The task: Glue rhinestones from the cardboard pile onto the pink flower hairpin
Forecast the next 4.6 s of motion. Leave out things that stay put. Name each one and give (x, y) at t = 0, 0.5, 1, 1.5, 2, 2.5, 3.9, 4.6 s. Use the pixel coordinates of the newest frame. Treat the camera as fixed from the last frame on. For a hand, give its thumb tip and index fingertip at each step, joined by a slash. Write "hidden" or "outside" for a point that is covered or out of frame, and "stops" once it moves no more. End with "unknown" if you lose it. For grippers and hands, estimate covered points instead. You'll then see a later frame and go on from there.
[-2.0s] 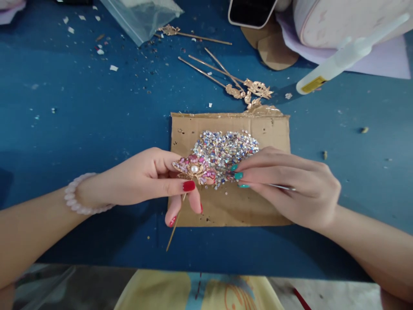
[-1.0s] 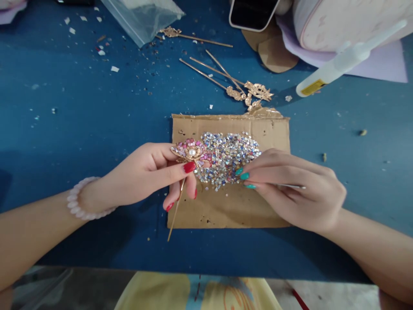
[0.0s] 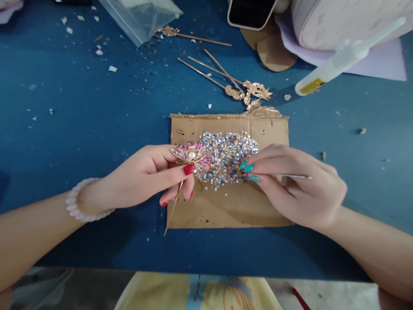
metal tweezers: (271, 175) (271, 172) (271, 174) (267, 173) (263, 173) (269, 170) (264, 174) (266, 173)
right hand: (254, 167)/(249, 179) (254, 166)/(250, 176) (255, 167)/(248, 178) (252, 168)/(246, 180) (246, 171)/(243, 181) (251, 165)/(248, 176) stops

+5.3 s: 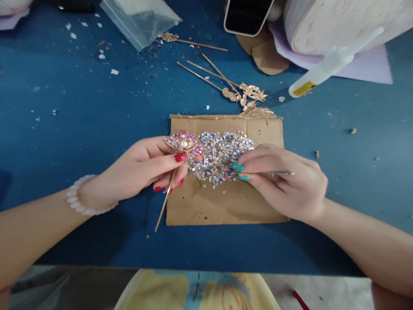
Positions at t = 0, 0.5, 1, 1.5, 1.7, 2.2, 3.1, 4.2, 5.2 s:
pink flower hairpin: (183, 146) (170, 127) stops
metal tweezers: (258, 173) (252, 181) (211, 190) (210, 192) (211, 193) (204, 195) (205, 196) (209, 190) (205, 195)
left hand: (186, 157)/(178, 177) (174, 140)/(179, 149) (172, 137)/(167, 148) (171, 136)/(164, 153) (170, 135)/(163, 153) (171, 136)/(161, 153) (172, 136)/(182, 144) (173, 135)/(185, 145) (172, 137)/(184, 148)
right hand: (244, 169)/(241, 178) (242, 179)/(237, 185) (212, 204)/(198, 191) (210, 207)/(200, 192) (214, 198)/(203, 192) (213, 199)/(200, 192) (216, 204)/(200, 198) (220, 194)/(203, 196) (215, 198)/(201, 199)

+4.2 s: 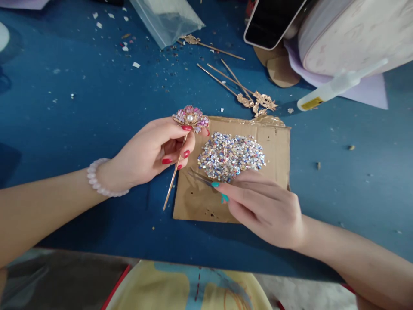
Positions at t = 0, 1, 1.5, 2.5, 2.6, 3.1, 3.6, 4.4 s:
pink flower hairpin: (190, 121) (190, 122) (190, 122) (197, 132) (197, 133) (198, 136) stops
metal tweezers: (219, 188) (216, 191) (222, 189) (255, 170) (256, 168) (252, 173) (258, 175) (259, 166)
left hand: (189, 131)/(203, 142) (188, 134)/(201, 144) (187, 134)/(197, 146) (201, 149)/(196, 155) (200, 149)/(196, 156) (200, 154)/(209, 155) (202, 154)/(205, 155) (207, 159)/(209, 153)
right hand: (229, 193)/(214, 193) (225, 196)/(212, 195) (231, 192)/(220, 192) (258, 171)/(250, 173) (259, 169)/(251, 171) (259, 174)/(250, 173) (264, 178)/(258, 174) (271, 166)/(261, 171)

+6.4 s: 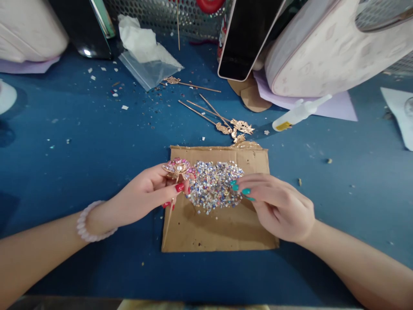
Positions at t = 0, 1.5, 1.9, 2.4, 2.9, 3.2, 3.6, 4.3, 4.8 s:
left hand: (183, 186)/(186, 188) (186, 189)/(186, 190) (185, 188)/(187, 190) (186, 188)/(185, 194) (187, 190)/(189, 193) (186, 192)/(186, 195) (186, 195)/(191, 192) (187, 190)/(190, 195) (188, 190)/(189, 196)
right hand: (252, 193)/(243, 201) (253, 196)/(243, 206) (252, 195)/(243, 204) (251, 194)/(245, 205) (254, 196)/(250, 206) (252, 192)/(247, 202) (250, 190)/(245, 203) (250, 187)/(243, 199) (251, 188)/(243, 198)

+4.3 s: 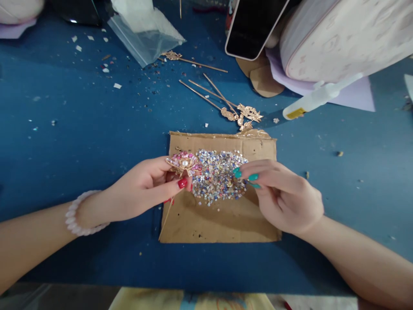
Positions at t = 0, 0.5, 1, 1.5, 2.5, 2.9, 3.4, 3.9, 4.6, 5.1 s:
metal tweezers: (247, 180) (249, 181) (243, 223) (234, 245) (258, 176) (257, 176) (261, 176) (262, 177) (260, 175) (257, 210)
left hand: (188, 180)/(190, 185) (189, 180)/(190, 187) (190, 179)/(188, 187) (189, 182)/(188, 189) (189, 181)/(190, 190) (188, 182)/(190, 191) (187, 182)/(191, 190) (188, 182)/(189, 191) (186, 181)/(189, 189) (190, 186)/(186, 193)
right hand: (257, 179)/(250, 191) (259, 180)/(251, 191) (249, 231)/(236, 239) (244, 253)/(222, 247) (236, 173)/(237, 177) (236, 173)/(236, 177) (238, 172)/(239, 178) (239, 173)/(237, 179) (236, 171)/(235, 177) (234, 203)/(231, 213)

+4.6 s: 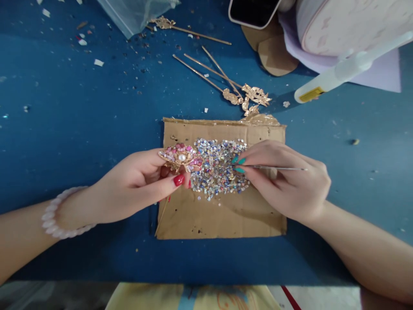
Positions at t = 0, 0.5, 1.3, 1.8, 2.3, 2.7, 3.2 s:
pink flower hairpin: (181, 159) (183, 159) (185, 159) (185, 160) (186, 162) (186, 163) (187, 168)
metal tweezers: (268, 167) (264, 206) (248, 226) stops
right hand: (240, 162)/(239, 169) (237, 198)/(234, 210) (230, 217)/(226, 222) stops

